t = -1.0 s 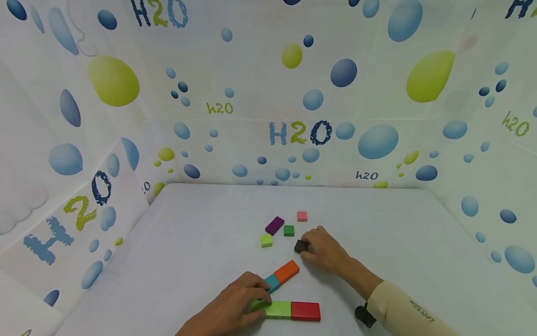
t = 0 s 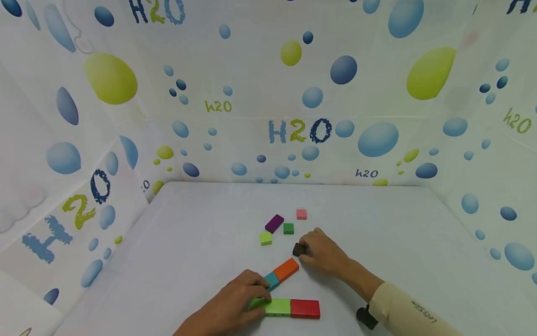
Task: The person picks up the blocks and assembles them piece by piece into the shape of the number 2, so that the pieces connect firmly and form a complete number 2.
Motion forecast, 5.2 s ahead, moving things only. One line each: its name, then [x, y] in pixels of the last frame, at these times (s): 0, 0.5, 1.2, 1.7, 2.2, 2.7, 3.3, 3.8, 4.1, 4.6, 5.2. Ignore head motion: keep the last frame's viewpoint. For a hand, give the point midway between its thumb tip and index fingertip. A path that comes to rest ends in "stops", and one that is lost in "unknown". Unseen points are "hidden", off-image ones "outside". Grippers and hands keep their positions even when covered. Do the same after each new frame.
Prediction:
right hand: [293, 251] [293, 253] [294, 256] [294, 258] [294, 259] [294, 258] [294, 255] [292, 244] [291, 239] [287, 234] [286, 229]

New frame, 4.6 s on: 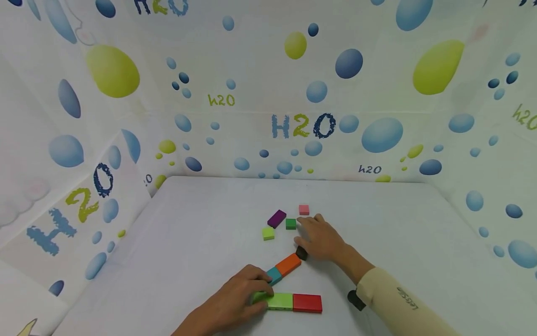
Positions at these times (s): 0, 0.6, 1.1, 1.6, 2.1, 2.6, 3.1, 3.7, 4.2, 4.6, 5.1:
small dark green block: [291, 224] [291, 224] [291, 224] [291, 224] [290, 225] [288, 225] [290, 228] [296, 230] [297, 234] [300, 236] [302, 238]
right hand: [290, 229] [289, 224] [287, 224] [286, 224] [287, 226] [286, 225] [288, 227] [293, 230] [293, 234] [295, 236] [298, 238]

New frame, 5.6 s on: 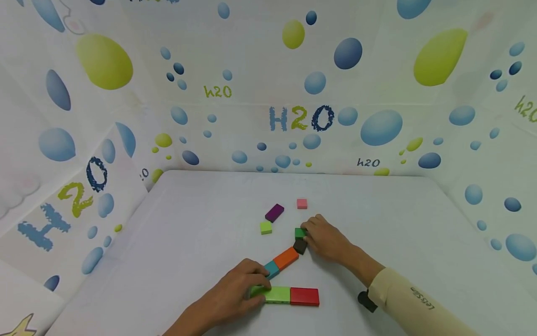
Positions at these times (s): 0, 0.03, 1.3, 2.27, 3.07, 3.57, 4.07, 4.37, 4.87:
right hand: [296, 234] [296, 234] [298, 235] [297, 228] [302, 214] [300, 209] [302, 202] [300, 201] [295, 204]

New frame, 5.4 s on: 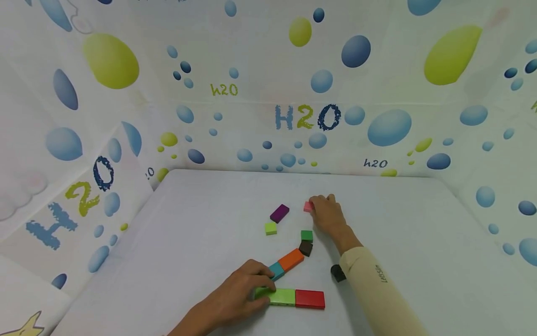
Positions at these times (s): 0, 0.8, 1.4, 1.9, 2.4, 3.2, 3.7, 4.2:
small pink block: [309, 206] [307, 208] [307, 212] [306, 218] [304, 222] stops
right hand: [304, 207] [303, 206] [302, 211] [301, 217] [300, 221] stops

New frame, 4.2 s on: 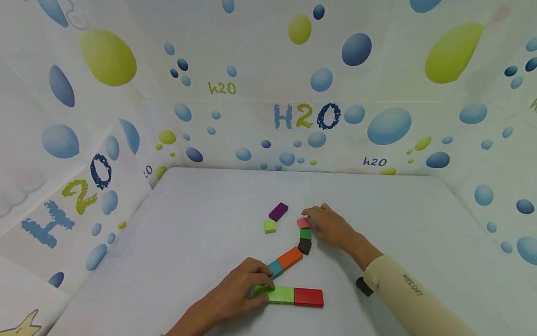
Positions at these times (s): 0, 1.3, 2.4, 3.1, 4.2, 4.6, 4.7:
right hand: [301, 223] [283, 214] [275, 214] [275, 213] [280, 214] stops

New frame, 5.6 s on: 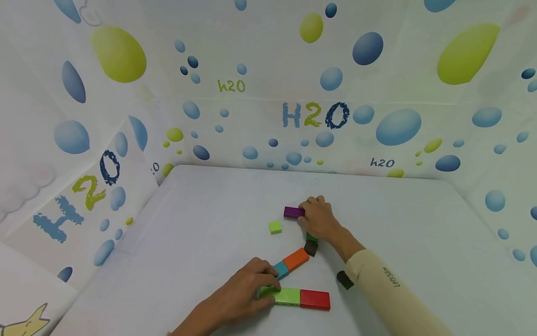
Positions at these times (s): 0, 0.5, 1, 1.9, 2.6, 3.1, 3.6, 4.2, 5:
left hand: [271, 296] [270, 296] [271, 295] [272, 295] [272, 295] [271, 295] [272, 293] [276, 281] [278, 249]
right hand: [292, 213] [291, 215] [291, 218] [292, 218] [285, 228] [286, 255] [290, 274] stops

